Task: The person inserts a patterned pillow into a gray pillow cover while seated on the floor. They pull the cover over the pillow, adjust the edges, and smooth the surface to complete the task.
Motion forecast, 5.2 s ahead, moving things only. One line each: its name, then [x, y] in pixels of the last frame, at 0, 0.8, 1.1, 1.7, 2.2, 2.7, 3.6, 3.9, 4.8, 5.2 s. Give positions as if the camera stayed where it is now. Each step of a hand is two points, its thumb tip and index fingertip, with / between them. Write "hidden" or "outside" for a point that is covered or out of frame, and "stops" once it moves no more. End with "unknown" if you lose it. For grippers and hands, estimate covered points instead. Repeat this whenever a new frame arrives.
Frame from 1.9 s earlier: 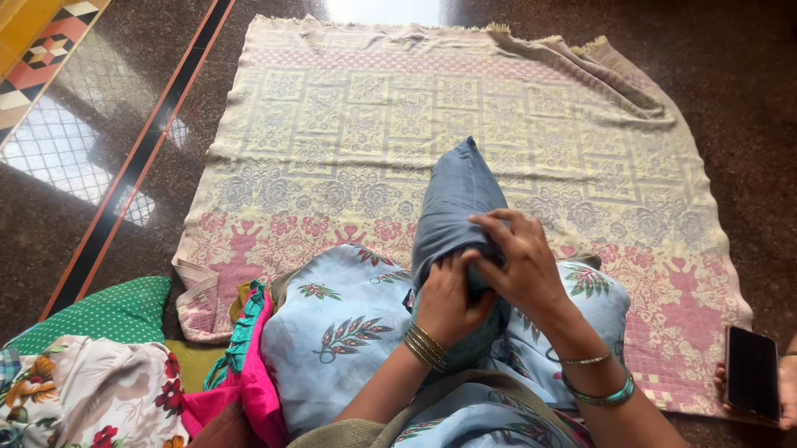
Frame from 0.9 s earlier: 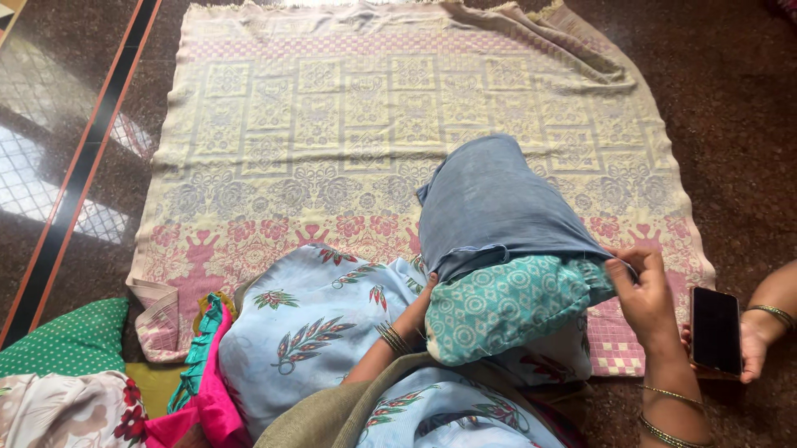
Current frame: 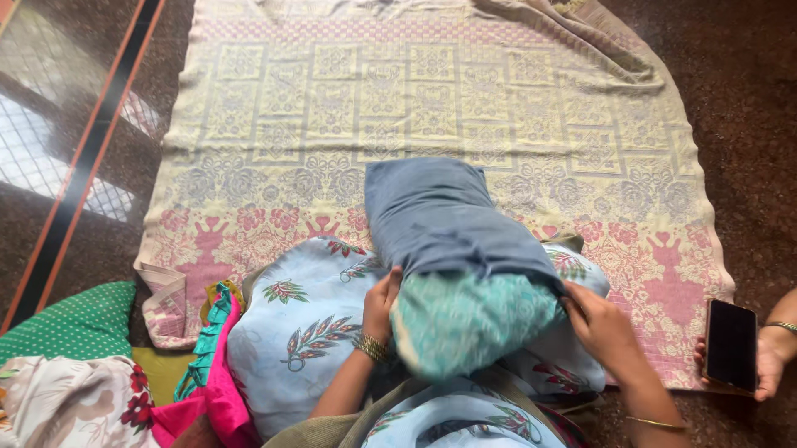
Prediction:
blue-gray pillow cover: [451, 224] [436, 217] [441, 225] [445, 232] [446, 234] [439, 234] [437, 236] [432, 235] [437, 227] [434, 247]
teal patterned pillow: [471, 317] [483, 289] [484, 289] [478, 312] [477, 321] [470, 325] [457, 344] [452, 341] [439, 340] [458, 371]
left hand: [397, 271]/[404, 294] [397, 269]/[412, 285] [409, 286]/[408, 296] [391, 292]/[388, 289] [401, 291]/[399, 302] [413, 291]/[402, 303] [412, 302]/[394, 312] [407, 309]/[389, 317] [405, 278]/[398, 279] [328, 185]/[353, 179]
right hand: [562, 297]/[563, 278] [448, 313]/[435, 270] [454, 307]/[429, 266] [443, 347]/[421, 306] [441, 358]/[425, 318] [440, 319]/[447, 305] [414, 282]/[408, 260] [420, 275]/[418, 254] [386, 221]/[384, 204] [394, 206]/[393, 190]

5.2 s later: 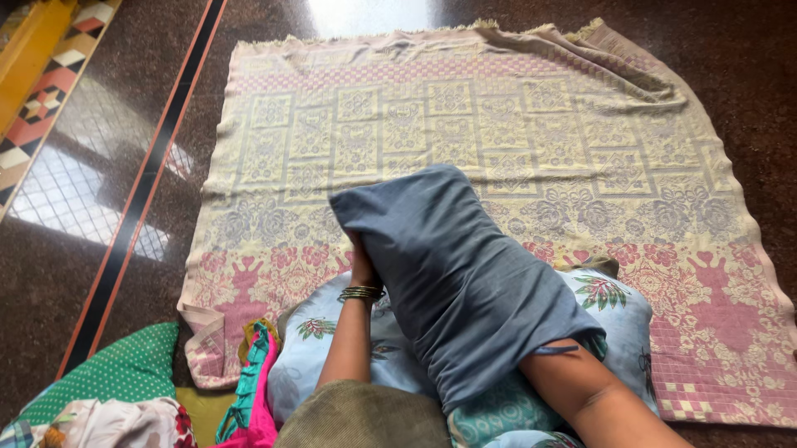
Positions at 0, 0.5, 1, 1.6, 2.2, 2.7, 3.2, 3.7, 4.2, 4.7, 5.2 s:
blue-gray pillow cover: [458, 280] [459, 287] [456, 286] [451, 308] [442, 310] [476, 254] [457, 248] [462, 258] [460, 255] [448, 257] [423, 270]
teal patterned pillow: [496, 411] [499, 420] [500, 425] hidden hidden [473, 415] [451, 359] [478, 361] [480, 337] [464, 336] [419, 379]
left hand: [347, 227]/[371, 218] [358, 253]/[372, 236] [363, 261]/[361, 245] [398, 216]/[412, 212] [456, 131]/[466, 148] [382, 246]/[400, 261] [410, 339]/[397, 311] [404, 326]/[402, 306] [422, 322]/[413, 316] [399, 349]/[400, 327] [336, 390]/[338, 369]
right hand: [415, 244]/[412, 227] [445, 284]/[440, 265] [434, 270]/[430, 252] [456, 334]/[448, 311] [460, 342]/[450, 320] [462, 331]/[453, 306] [430, 303]/[424, 276] [452, 394]/[440, 348] [477, 342]/[488, 333] [471, 332]/[475, 321] [419, 402]/[420, 383]

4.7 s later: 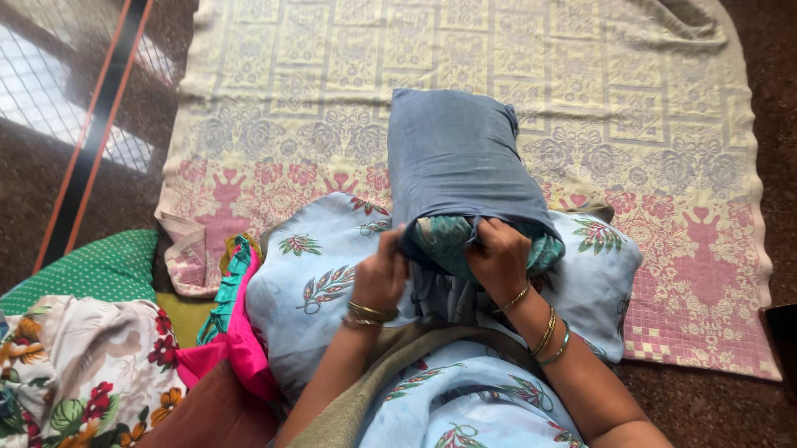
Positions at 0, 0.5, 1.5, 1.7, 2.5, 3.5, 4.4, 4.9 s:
blue-gray pillow cover: [458, 164] [431, 177] [431, 190] [433, 191] [424, 161] [433, 179] [428, 163] [438, 187]
teal patterned pillow: [463, 243] [414, 278] [421, 287] [419, 282] [416, 228] [459, 270] [447, 262] [472, 273]
left hand: [399, 248]/[402, 227] [334, 279]/[338, 261] [465, 274]/[488, 307] [460, 259]/[482, 290] [446, 228]/[461, 260] [423, 258]/[410, 241] [420, 221]/[405, 212] [448, 282]/[459, 282]
right hand: [470, 241]/[475, 231] [411, 299]/[414, 282] [511, 277]/[512, 259] [506, 288]/[510, 261] [483, 265]/[476, 274] [543, 230]/[521, 202] [486, 217]/[477, 205] [447, 347]/[450, 337]

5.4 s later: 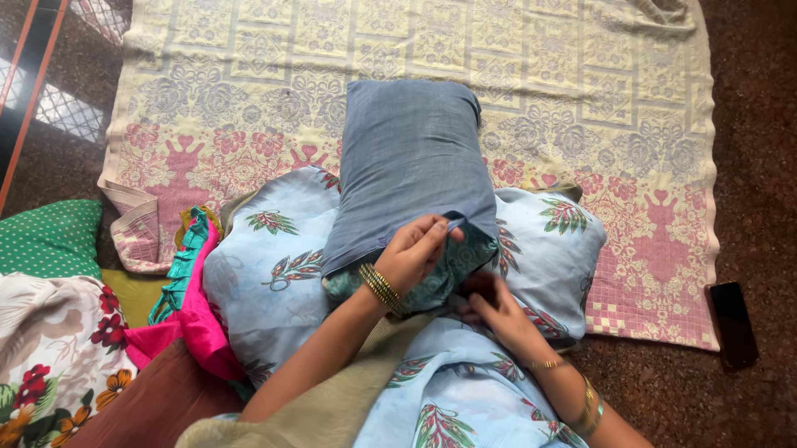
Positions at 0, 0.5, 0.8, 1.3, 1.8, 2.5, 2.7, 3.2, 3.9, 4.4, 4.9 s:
blue-gray pillow cover: [411, 172] [412, 164] [414, 166] [416, 173] [411, 171] [434, 195] [421, 195] [388, 222] [409, 228] [406, 229] [415, 226]
teal patterned pillow: [438, 271] [438, 258] [444, 270] [454, 260] [448, 262] [474, 305] [438, 289] [415, 323] [420, 329] [410, 337] [419, 335]
left hand: [441, 226]/[455, 239] [439, 196]/[454, 209] [457, 233]/[468, 240] [455, 276]/[439, 265] [349, 244]/[349, 225] [455, 277]/[453, 269] [335, 242]/[323, 220] [351, 322]/[358, 288] [324, 132]/[324, 134] [329, 146]/[328, 149] [366, 176]/[358, 167]
right hand: [472, 295]/[470, 284] [444, 295]/[438, 299] [444, 296]/[444, 282] [447, 287]/[449, 275] [380, 301]/[372, 251] [483, 270]/[494, 250] [449, 266]/[456, 245] [472, 225]/[437, 163] [345, 110]/[365, 78] [332, 153]/[349, 122] [389, 147]/[410, 120]

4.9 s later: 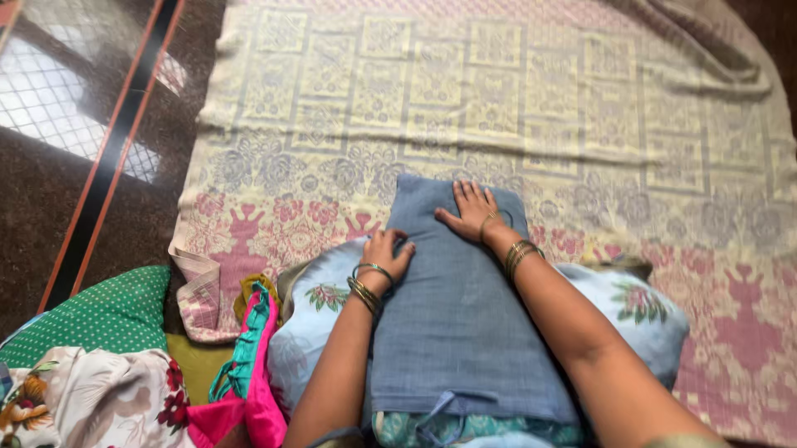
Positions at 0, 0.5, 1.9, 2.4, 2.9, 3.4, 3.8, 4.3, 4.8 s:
blue-gray pillow cover: [463, 301] [469, 301] [459, 258] [453, 270] [453, 269] [451, 266] [454, 267] [453, 264] [461, 263]
teal patterned pillow: [473, 429] [479, 428] [477, 373] [471, 387] stops
left hand: [413, 250]/[403, 238] [408, 243]/[382, 229] [397, 260]/[388, 224] [405, 253]/[391, 232] [403, 250]/[392, 230] [407, 249]/[391, 229] [409, 252]/[393, 232] [411, 251]/[394, 231] [395, 244]/[388, 231]
right hand: [435, 216]/[456, 185] [508, 200]/[514, 227] [550, 47]/outside [439, 205]/[458, 172] [406, 208]/[419, 172] [472, 151]/[507, 110] [448, 183]/[471, 152] [400, 188]/[415, 149] [377, 179]/[395, 139]

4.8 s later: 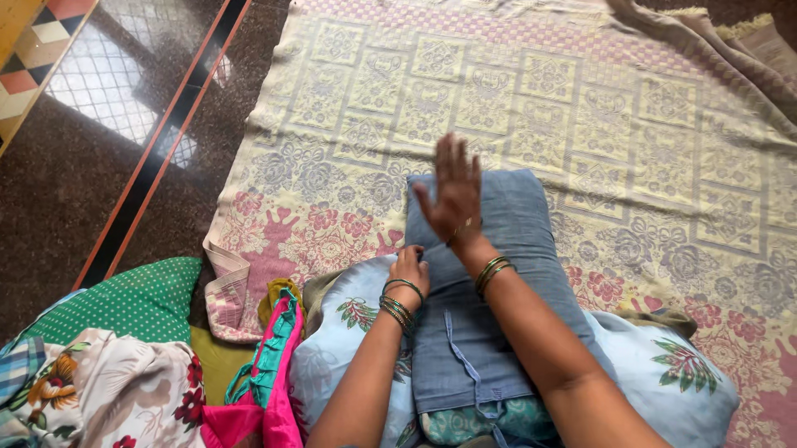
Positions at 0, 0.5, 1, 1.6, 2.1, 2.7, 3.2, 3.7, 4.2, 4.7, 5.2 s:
blue-gray pillow cover: [488, 292] [487, 297] [491, 297] [537, 302] [508, 325] [483, 314] [493, 315] [511, 324] [511, 335] [508, 343] [491, 329]
teal patterned pillow: [488, 422] [493, 424] [502, 418] outside outside [476, 434] outside outside outside outside outside
left hand: [423, 264]/[417, 250] [423, 265]/[416, 253] [434, 264]/[415, 248] [471, 274]/[465, 250] [519, 362]/[525, 338] [378, 289]/[371, 277] [473, 417]/[481, 383] [491, 393]/[498, 387] [453, 426]/[464, 424] outside [433, 295]/[428, 278]
right hand: [414, 199]/[437, 162] [439, 244]/[450, 210] [543, 253]/[547, 264] [564, 256]/[562, 258] [429, 269]/[428, 266] [506, 205]/[513, 213] [517, 367]/[515, 342] [601, 392]/[594, 368] [604, 437]/[568, 397] [620, 429]/[602, 361] [433, 262]/[459, 216]

